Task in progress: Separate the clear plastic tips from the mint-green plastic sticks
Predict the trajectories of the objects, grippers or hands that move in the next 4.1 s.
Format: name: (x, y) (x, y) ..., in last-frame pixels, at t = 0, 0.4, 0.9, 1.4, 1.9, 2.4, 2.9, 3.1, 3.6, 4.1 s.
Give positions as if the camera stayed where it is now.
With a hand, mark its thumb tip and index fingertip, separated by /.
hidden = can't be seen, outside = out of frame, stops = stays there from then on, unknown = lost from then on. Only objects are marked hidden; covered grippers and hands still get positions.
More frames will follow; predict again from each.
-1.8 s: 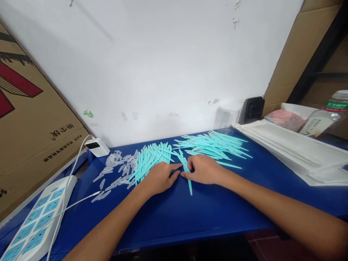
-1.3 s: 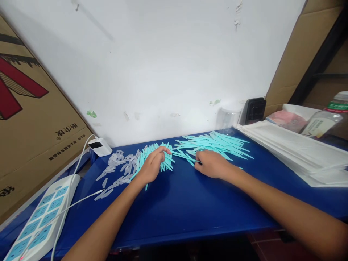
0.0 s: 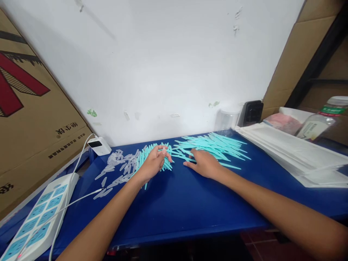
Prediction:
bunch of mint-green plastic sticks: hidden (187, 160) (187, 146) (185, 145) (186, 144) (186, 145) (185, 147) (186, 147) (202, 138) hidden
left hand: (169, 149)/(169, 150) (166, 147)/(169, 152) (166, 146)/(164, 149) (163, 145)/(164, 145) (166, 147)/(166, 145) (166, 148)/(168, 145) (171, 153)/(171, 150) (171, 153)/(171, 150) (158, 142)/(159, 152) (163, 153)/(161, 148)
right hand: (186, 163)/(191, 160) (192, 166)/(199, 168) (192, 149)/(200, 158) (192, 146)/(199, 155) (192, 145)/(203, 154) (192, 145)/(201, 154) (191, 151)/(199, 160) (191, 151)/(199, 160) (202, 139)/(205, 146) (204, 138)/(205, 139)

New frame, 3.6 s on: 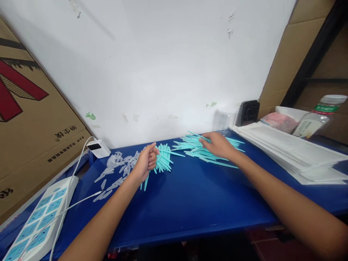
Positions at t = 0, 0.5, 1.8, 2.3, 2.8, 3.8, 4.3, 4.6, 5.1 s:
few mint-green plastic sticks: hidden hidden hidden (187, 145) (185, 148) (186, 153) (186, 150) (199, 138) hidden
left hand: (157, 143)/(158, 153) (162, 154)/(160, 149) (172, 156)/(176, 158) (166, 149)/(170, 152) (166, 149)/(167, 154) (172, 152)/(169, 157) (172, 154)/(172, 155) (163, 161)/(166, 149) (172, 156)/(172, 151)
right hand: (200, 140)/(204, 146) (202, 138)/(203, 139) (196, 142)/(198, 147) (189, 148)/(196, 157) (189, 148)/(186, 152) (188, 157)/(182, 154) (188, 152)/(185, 150) (199, 141)/(198, 141) (204, 136)/(202, 138)

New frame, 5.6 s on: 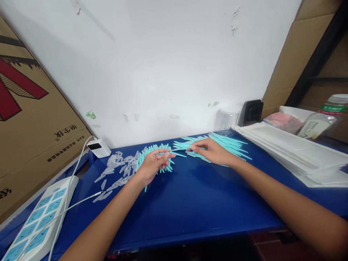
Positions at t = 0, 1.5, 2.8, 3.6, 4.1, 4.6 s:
pair of mint-green plastic sticks: (184, 149) (182, 156) (182, 156) (202, 141) hidden hidden
left hand: (172, 153)/(170, 153) (172, 153)/(171, 148) (175, 154)/(172, 149) (161, 160)/(163, 147) (169, 155)/(165, 148) (163, 149)/(163, 148)
right hand: (191, 147)/(188, 154) (189, 157)/(187, 160) (188, 158)/(187, 161) (200, 141)/(198, 141) (188, 158)/(182, 158) (188, 153)/(185, 156)

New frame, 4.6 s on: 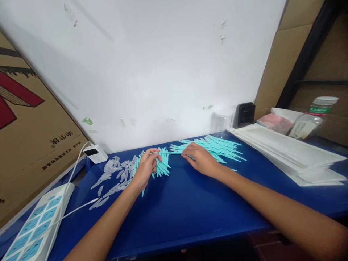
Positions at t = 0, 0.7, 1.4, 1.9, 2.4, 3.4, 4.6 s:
mint-green plastic stick: hidden hidden (183, 151) (180, 158) (178, 158) (177, 159) (174, 166)
left hand: (159, 153)/(160, 152) (173, 168)/(174, 157) (158, 151)/(169, 155) (166, 155)/(169, 150) (163, 153)/(165, 147) (163, 153)/(164, 147) (163, 155)/(166, 150)
right hand: (184, 156)/(182, 160) (192, 143)/(188, 143) (195, 145)/(192, 145) (191, 149)/(188, 149) (188, 150)/(185, 151) (187, 151)/(184, 152) (179, 163)/(176, 163)

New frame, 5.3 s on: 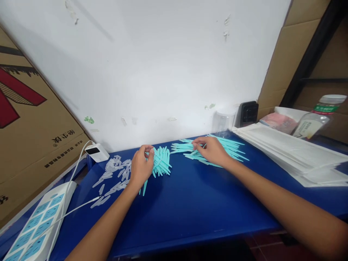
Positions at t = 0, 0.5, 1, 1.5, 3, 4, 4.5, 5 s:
left hand: (153, 150)/(153, 149) (138, 153)/(135, 155) (123, 165)/(119, 164) (130, 186)/(125, 177) (167, 175)/(164, 181) (125, 187)/(124, 180) (133, 181)/(130, 184) (162, 153)/(161, 154)
right hand: (194, 145)/(192, 147) (201, 143)/(198, 144) (198, 147)/(195, 150) (177, 159)/(184, 163) (182, 172)/(190, 179) (175, 170)/(184, 173) (180, 164)/(183, 166) (183, 147)/(186, 151)

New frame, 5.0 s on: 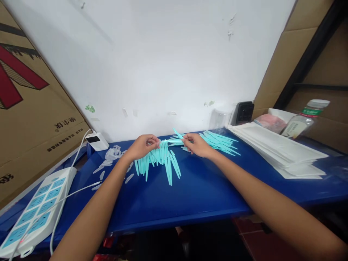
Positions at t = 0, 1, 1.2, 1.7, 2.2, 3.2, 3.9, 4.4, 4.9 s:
bunch of mint-green plastic sticks: (178, 139) (176, 140) (176, 140) (175, 142) (174, 142) (195, 132) hidden hidden hidden
left hand: (162, 143)/(160, 145) (160, 143)/(159, 141) (159, 143)/(159, 141) (164, 147)/(163, 144) (163, 146)/(162, 143) (139, 160)/(132, 161) (154, 139)/(153, 138) (159, 142)/(158, 141) (158, 141)/(156, 140)
right hand: (181, 140)/(184, 144) (183, 139)/(185, 143) (183, 139)/(185, 142) (180, 141)/(183, 146) (179, 143)/(181, 148) (200, 134)/(201, 138) (178, 143)/(179, 150) stops

